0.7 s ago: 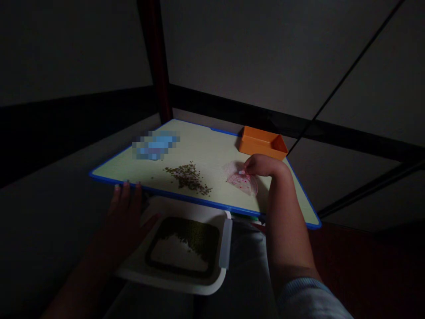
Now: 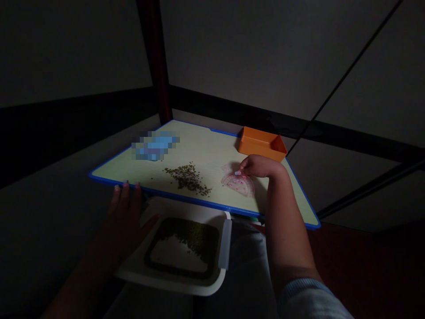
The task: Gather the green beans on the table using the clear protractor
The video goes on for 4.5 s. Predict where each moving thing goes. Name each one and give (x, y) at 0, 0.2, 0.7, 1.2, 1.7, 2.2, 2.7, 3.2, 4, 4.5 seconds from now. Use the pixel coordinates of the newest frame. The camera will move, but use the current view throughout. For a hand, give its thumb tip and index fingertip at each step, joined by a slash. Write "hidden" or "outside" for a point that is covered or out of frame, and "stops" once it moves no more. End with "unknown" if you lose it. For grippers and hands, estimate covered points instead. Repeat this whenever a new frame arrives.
clear pink protractor: (238, 183) (240, 183) (237, 187) (237, 184) (235, 190) (231, 196) (227, 193) (225, 195) (225, 194) (223, 190)
right hand: (242, 174)/(242, 178) (243, 175)/(243, 178) (240, 180)/(242, 183) (238, 176)/(241, 180) (239, 183)/(238, 185) (234, 189)/(234, 192) (228, 186)/(231, 190) (226, 186)/(229, 190) (225, 185)/(228, 190) (225, 181)/(229, 186)

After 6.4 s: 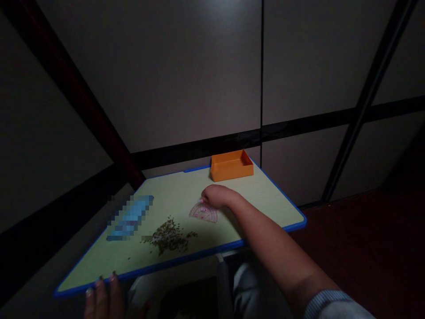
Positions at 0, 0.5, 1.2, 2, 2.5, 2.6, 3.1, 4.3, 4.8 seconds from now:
clear pink protractor: (204, 212) (203, 212) (200, 215) (198, 224) (202, 229) (204, 228) (204, 230) (216, 217) (217, 226)
right hand: (201, 202)/(206, 203) (201, 203)/(206, 205) (197, 208)/(203, 207) (195, 218)/(203, 218) (199, 224)/(208, 222) (200, 222)/(209, 221) (200, 223)/(209, 222) (212, 212)/(218, 212) (214, 220)/(220, 220)

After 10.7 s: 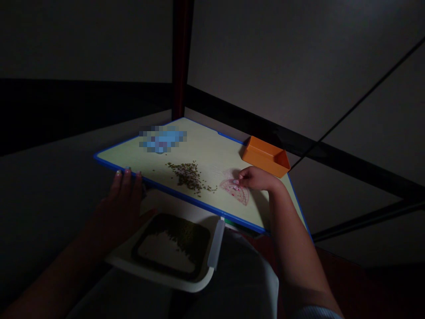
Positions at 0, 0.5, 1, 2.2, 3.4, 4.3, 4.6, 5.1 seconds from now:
clear pink protractor: (235, 191) (235, 185) (236, 182) (231, 198) (231, 202) (231, 202) (231, 200) (227, 202)
right hand: (240, 185)/(243, 187) (239, 180)/(242, 183) (240, 178)/(245, 182) (232, 192)/(237, 194) (232, 196)/(236, 198) (232, 195)/(237, 197) stops

